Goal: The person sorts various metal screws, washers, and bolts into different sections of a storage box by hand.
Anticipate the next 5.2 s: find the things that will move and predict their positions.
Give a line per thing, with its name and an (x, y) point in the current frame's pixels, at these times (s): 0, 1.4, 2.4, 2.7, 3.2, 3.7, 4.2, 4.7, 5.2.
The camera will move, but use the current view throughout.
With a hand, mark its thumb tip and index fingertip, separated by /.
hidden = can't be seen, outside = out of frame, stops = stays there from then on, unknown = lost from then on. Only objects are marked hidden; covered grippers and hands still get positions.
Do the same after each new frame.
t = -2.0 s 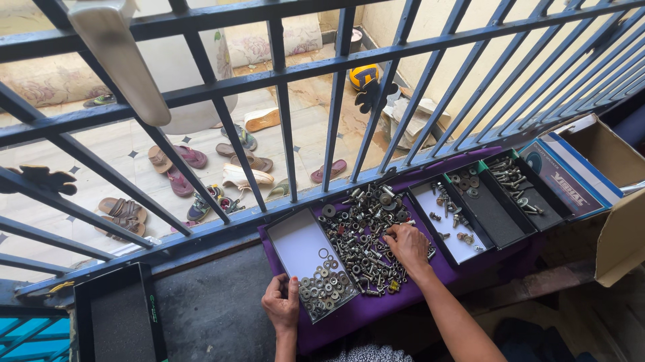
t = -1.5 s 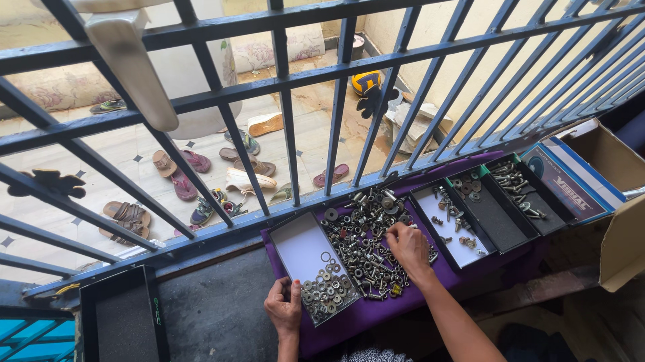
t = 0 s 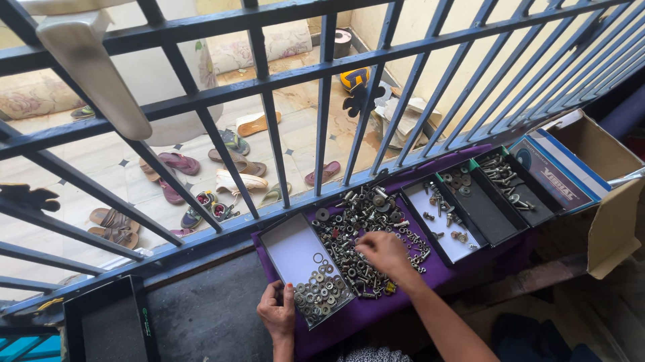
right hand: (358, 246)/(359, 244) (373, 241)/(373, 236) (350, 253)/(348, 248) (367, 241)/(364, 234) (400, 238)/(399, 231) (396, 240)/(400, 238) (367, 246)/(363, 243) (394, 235)/(389, 228) (388, 240)/(388, 231)

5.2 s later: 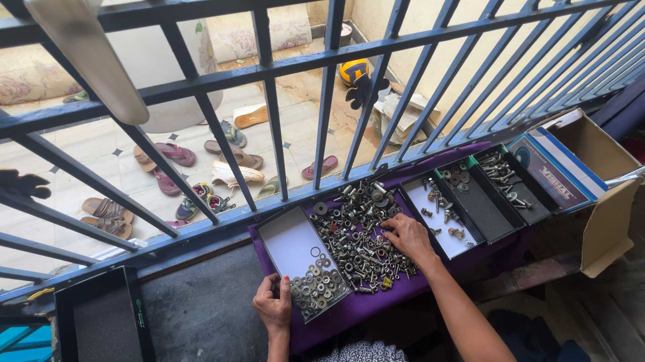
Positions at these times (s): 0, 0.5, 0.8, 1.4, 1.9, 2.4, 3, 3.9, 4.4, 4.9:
right hand: (385, 236)/(384, 227) (350, 247)/(350, 243) (353, 242)/(349, 235) (368, 263)/(366, 249) (402, 233)/(401, 223) (398, 225)/(389, 205) (389, 246)/(380, 241) (386, 232)/(386, 231) (357, 245)/(354, 238) (382, 235)/(378, 227)

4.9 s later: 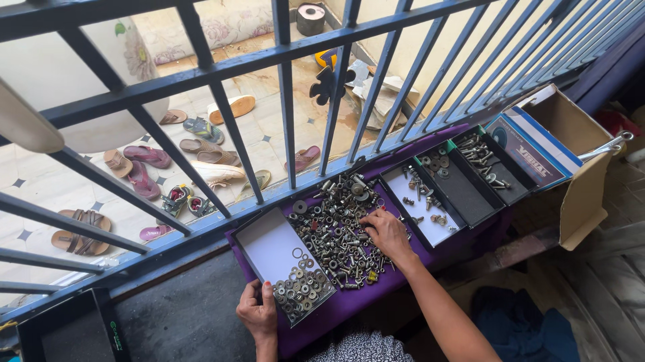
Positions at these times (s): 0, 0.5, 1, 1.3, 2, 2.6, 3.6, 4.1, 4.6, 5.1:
shallow white-lined box of washers: (283, 265) (286, 265) (285, 266) (287, 265) (287, 264) (289, 259) (289, 262) (287, 259) (300, 267) (298, 269)
small metal washer: hidden (363, 229) (312, 274) hidden hidden hidden hidden hidden hidden hidden
left hand: (266, 281)/(262, 281) (267, 279)/(263, 281) (268, 281)/(262, 281) (269, 280)/(264, 280) (266, 279)/(262, 280) (274, 282)/(268, 280) (272, 286)/(265, 284) (272, 286)/(266, 282) (285, 290)/(279, 285) (283, 292)/(276, 287)
right hand: (367, 229)/(363, 221) (363, 231)/(366, 227) (318, 280)/(315, 273) (341, 257)/(341, 229) (341, 259)/(338, 229) (341, 253)/(336, 223) (340, 253)/(336, 226) (345, 247)/(339, 219) (347, 251)/(341, 227) (362, 218)/(354, 216)

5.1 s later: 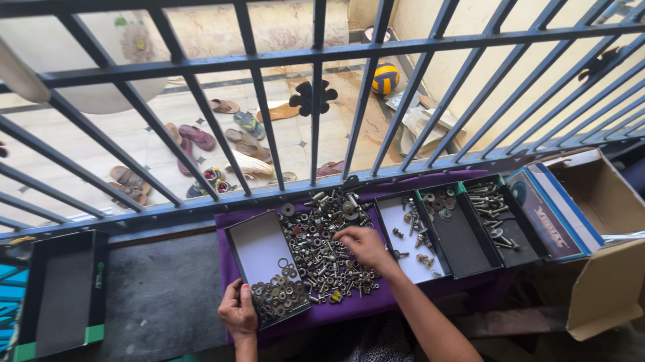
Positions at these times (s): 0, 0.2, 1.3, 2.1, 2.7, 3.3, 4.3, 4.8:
right hand: (343, 238)/(337, 235) (371, 232)/(366, 227) (364, 245)/(362, 238) (364, 239)/(363, 231) (347, 252)/(350, 250) (356, 240)/(348, 236) (364, 247)/(366, 242) (366, 241)/(358, 240)

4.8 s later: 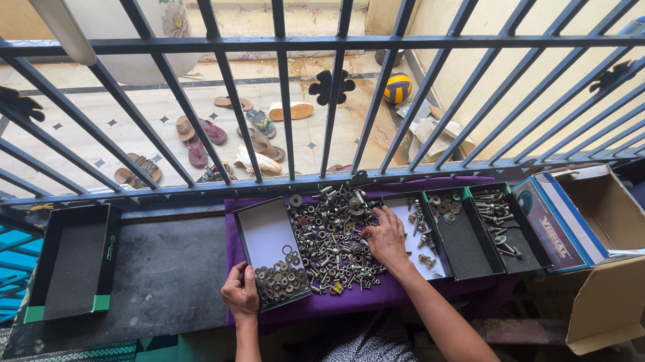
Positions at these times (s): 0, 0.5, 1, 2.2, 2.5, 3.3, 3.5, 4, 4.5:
right hand: (371, 236)/(363, 235) (364, 244)/(363, 237) (321, 252)/(322, 250) (379, 229)/(376, 221) (373, 226)/(369, 217) (362, 222)/(355, 218) (370, 226)/(363, 221) (363, 230)/(359, 230) (359, 235)/(356, 233)

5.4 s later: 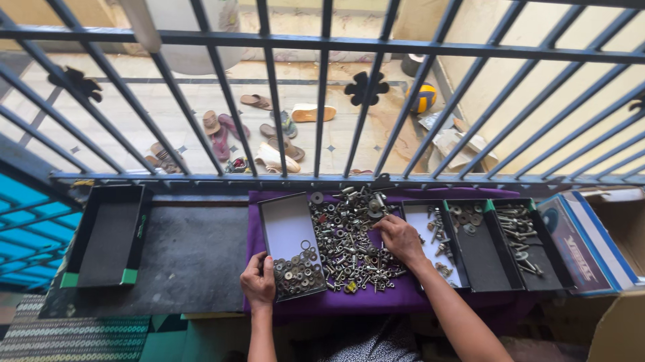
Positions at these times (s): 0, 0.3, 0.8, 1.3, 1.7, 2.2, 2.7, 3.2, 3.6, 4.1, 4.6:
shallow white-lined box of washers: (291, 246) (312, 245) (303, 209) (274, 224) (263, 234) (262, 237) (261, 241) (247, 261) (261, 240) (286, 224) (284, 222)
left hand: (269, 256)/(265, 252) (284, 253)/(282, 247) (281, 222)/(278, 220) (254, 238)/(252, 239) (256, 238)/(251, 238) (250, 244)/(244, 239) (242, 248)/(238, 250) (221, 279)/(219, 278) (238, 252)/(235, 253) (261, 232)/(259, 234) (251, 233)/(257, 233)
right hand: (382, 230)/(376, 227) (399, 235)/(393, 230) (267, 250)/(258, 246) (232, 281)/(222, 281) (226, 297)/(213, 298) (233, 301)/(217, 302) (271, 282)/(255, 277) (337, 232)/(322, 224) (348, 228)/(336, 222) (369, 219)/(370, 217) (367, 222)/(366, 219)

